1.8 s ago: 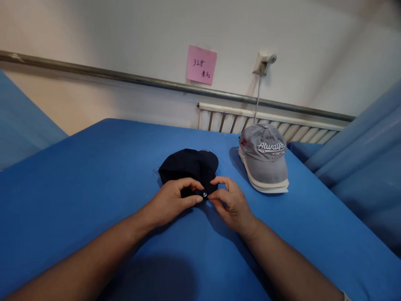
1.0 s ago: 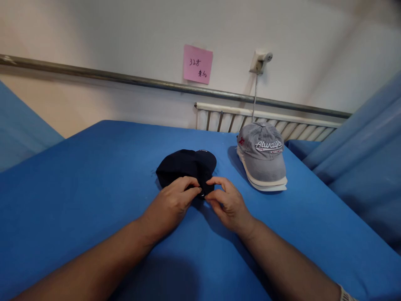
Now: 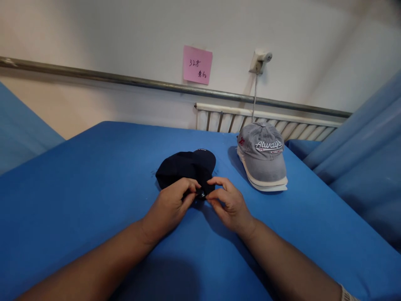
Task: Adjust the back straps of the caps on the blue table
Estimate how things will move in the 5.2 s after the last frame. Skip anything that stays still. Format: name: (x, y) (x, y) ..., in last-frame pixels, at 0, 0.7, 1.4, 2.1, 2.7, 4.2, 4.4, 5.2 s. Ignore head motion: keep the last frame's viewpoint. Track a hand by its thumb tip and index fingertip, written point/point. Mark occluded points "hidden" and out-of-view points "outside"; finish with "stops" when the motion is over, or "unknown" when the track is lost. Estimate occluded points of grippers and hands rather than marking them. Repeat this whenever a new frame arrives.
navy blue baseball cap: (185, 170) (186, 169) (186, 169) (186, 170) (185, 170) (189, 177) stops
left hand: (194, 192)/(196, 192) (200, 190)/(204, 190) (194, 194)/(204, 196) (198, 190)/(202, 192) (196, 193)/(203, 195) (203, 193)/(198, 194) (203, 193)/(198, 193) (202, 199)/(201, 194)

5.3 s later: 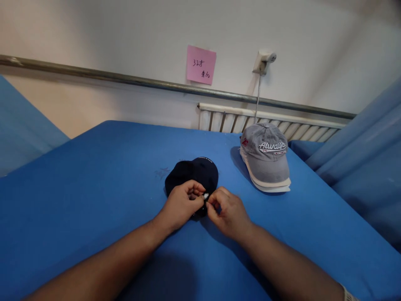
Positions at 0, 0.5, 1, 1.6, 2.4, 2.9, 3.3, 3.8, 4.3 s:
navy blue baseball cap: (192, 177) (192, 177) (192, 177) (192, 177) (194, 173) (198, 176) (200, 185) (201, 185) (199, 179)
left hand: (205, 198)/(205, 194) (208, 197)/(205, 194) (205, 199)/(206, 199) (207, 192)/(203, 196) (195, 198)/(199, 194) (208, 196)/(206, 197) (208, 201)/(203, 205) (208, 195)/(201, 204) (206, 189)/(200, 196)
right hand: (211, 203)/(209, 206) (210, 202)/(210, 205) (217, 196)/(219, 202) (213, 198)/(213, 187) (218, 200)/(214, 198) (217, 197)/(213, 189) (215, 198)/(218, 207) (211, 208)/(219, 201) (219, 205)/(212, 206)

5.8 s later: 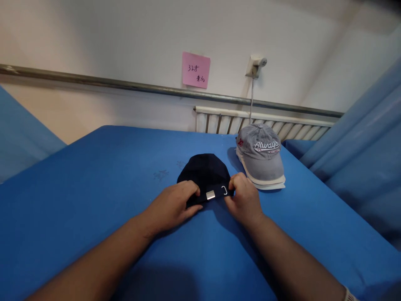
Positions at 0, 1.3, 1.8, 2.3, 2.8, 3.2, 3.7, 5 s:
navy blue baseball cap: (204, 175) (203, 180) (201, 178) (204, 189) (204, 201) (205, 199) (211, 196) (209, 189)
left hand: (198, 204)/(198, 199) (194, 188)/(191, 186) (205, 205)/(206, 203) (197, 196)/(196, 187) (188, 186)/(186, 193) (191, 186)/(186, 193) (196, 200)/(196, 204) (185, 176)/(183, 171)
right hand: (231, 190)/(231, 192) (221, 197)/(219, 189) (222, 200)/(219, 195) (209, 206)/(215, 203) (217, 190)/(218, 188) (219, 186)/(219, 192) (228, 178)/(229, 182) (234, 178)/(232, 178)

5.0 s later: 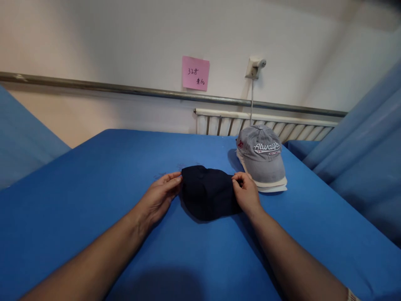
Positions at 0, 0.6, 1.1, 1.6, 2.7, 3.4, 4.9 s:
navy blue baseball cap: (209, 192) (203, 191) (196, 193) (196, 182) (258, 140) (256, 145) (273, 133)
left hand: (184, 179)/(182, 174) (168, 178)/(164, 171) (158, 171)/(154, 166) (158, 173)/(153, 170) (250, 151)/(246, 152) (239, 182)/(231, 181) unknown
right hand: (235, 180)/(233, 181) (234, 179)/(235, 178) (231, 179)/(234, 186) (231, 174)/(230, 181) (278, 152)/(277, 158) (285, 165)/(283, 170) (240, 151)/(297, 107)

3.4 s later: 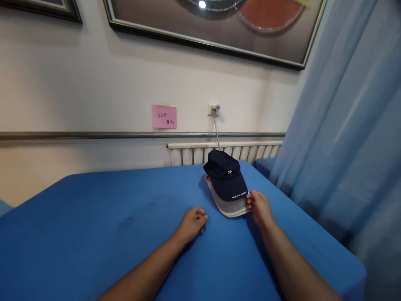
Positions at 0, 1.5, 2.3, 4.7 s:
navy blue baseball cap: (225, 175) (205, 180) (205, 180) (151, 221)
left hand: (211, 216)/(205, 216) (108, 200)/outside (133, 192)/(111, 165) (145, 219)/(144, 205)
right hand: (250, 190)/(250, 194) (190, 195)/(208, 166) (197, 180)/(204, 156) (210, 218)/(196, 206)

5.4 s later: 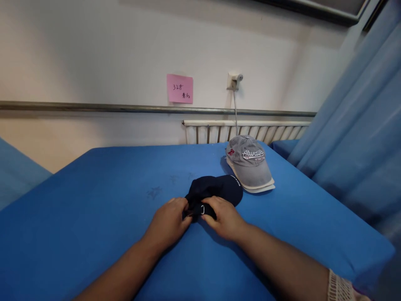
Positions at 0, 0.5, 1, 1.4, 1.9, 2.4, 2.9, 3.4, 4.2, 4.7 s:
left hand: (189, 214)/(187, 216) (201, 216)/(200, 210) (201, 215)/(206, 208) (201, 219)/(203, 213) (189, 202)/(190, 203) (197, 210)/(198, 204) (198, 215)/(201, 211) (200, 217)/(201, 217) (197, 216)/(199, 217) (202, 220)/(207, 222)
right hand: (205, 216)/(202, 205) (210, 215)/(207, 200) (209, 217)/(205, 201) (209, 219)/(204, 203) (210, 213)/(205, 199) (211, 213)/(206, 200) (207, 214)/(208, 207) (209, 215)/(208, 211) (212, 214)/(204, 207) (205, 220)/(207, 215)

